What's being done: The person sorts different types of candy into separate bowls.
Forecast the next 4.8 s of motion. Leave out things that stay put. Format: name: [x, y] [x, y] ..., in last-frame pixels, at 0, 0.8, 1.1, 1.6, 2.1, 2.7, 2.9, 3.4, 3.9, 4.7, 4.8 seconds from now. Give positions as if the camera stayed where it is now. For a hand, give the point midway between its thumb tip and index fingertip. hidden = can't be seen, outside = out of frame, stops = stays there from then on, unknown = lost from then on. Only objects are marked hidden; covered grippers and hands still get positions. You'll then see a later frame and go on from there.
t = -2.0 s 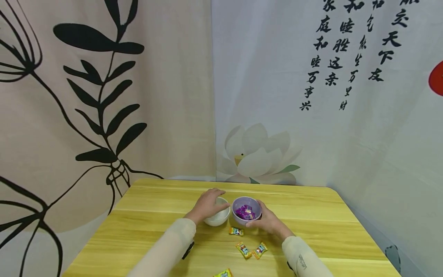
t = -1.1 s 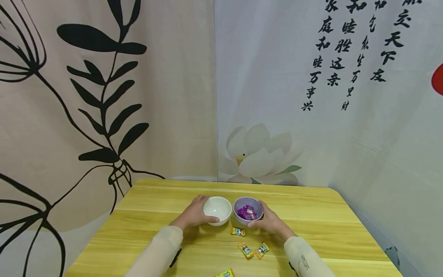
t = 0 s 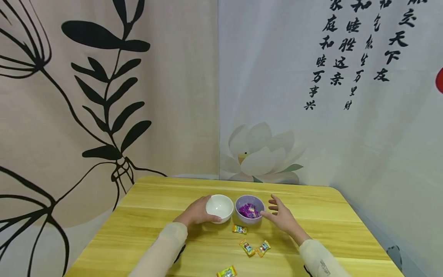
yellow-green wrapped candy: [226, 272] [226, 272] [226, 272] [226, 272] [225, 273] [225, 273] [225, 270] [229, 236] [232, 205] [217, 213] [217, 213]
right hand: [261, 203] [230, 255] [225, 265] [222, 271] [223, 273] [222, 273] [222, 269] [224, 237] [228, 207] [221, 200] [222, 200]

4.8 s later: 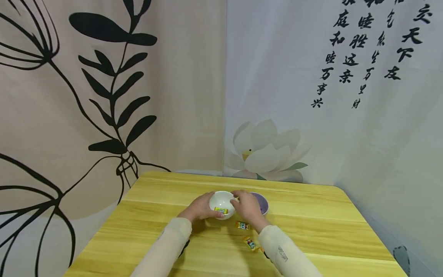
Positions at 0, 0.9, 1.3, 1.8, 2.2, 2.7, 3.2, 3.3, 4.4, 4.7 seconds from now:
yellow wrapped candy: [268, 245] [268, 245] [268, 245] [268, 245] [267, 246] [266, 247] [267, 247] [267, 246] [261, 225] [256, 213]
right hand: [227, 197] [243, 216] [257, 232] [264, 242] [262, 244] [263, 246] [263, 247] [263, 246] [256, 225] [252, 215]

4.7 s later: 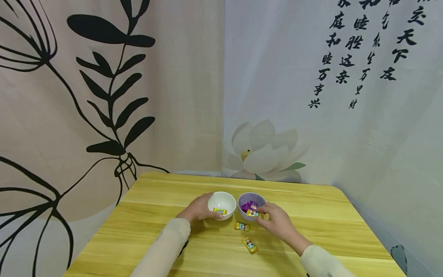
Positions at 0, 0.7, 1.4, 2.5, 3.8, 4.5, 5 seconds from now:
yellow wrapped candy: [254, 213] [236, 199] [221, 212] stops
yellow wrapped candy: [250, 245] [250, 245] [250, 245] [250, 245] [250, 244] [248, 242] [248, 236]
right hand: [250, 215] [230, 200] [223, 196] [249, 230] [246, 248] [246, 245] [246, 238]

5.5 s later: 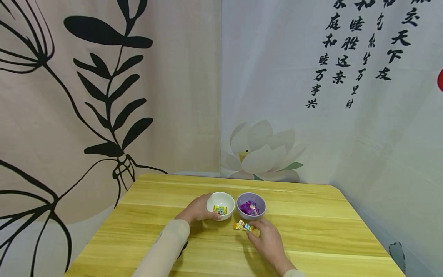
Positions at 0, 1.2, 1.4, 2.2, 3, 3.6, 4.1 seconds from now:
yellow wrapped candy: [246, 226] [227, 207] [223, 206] [220, 209] stops
right hand: [244, 228] [224, 209] [220, 208] [219, 204] [233, 228] [236, 232] [234, 235]

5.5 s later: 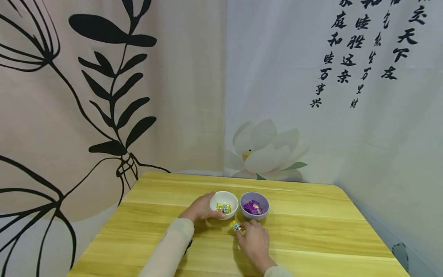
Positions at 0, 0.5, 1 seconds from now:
yellow wrapped candy: [236, 226] [238, 216] [236, 205]
right hand: [235, 228] [236, 218] [235, 208]

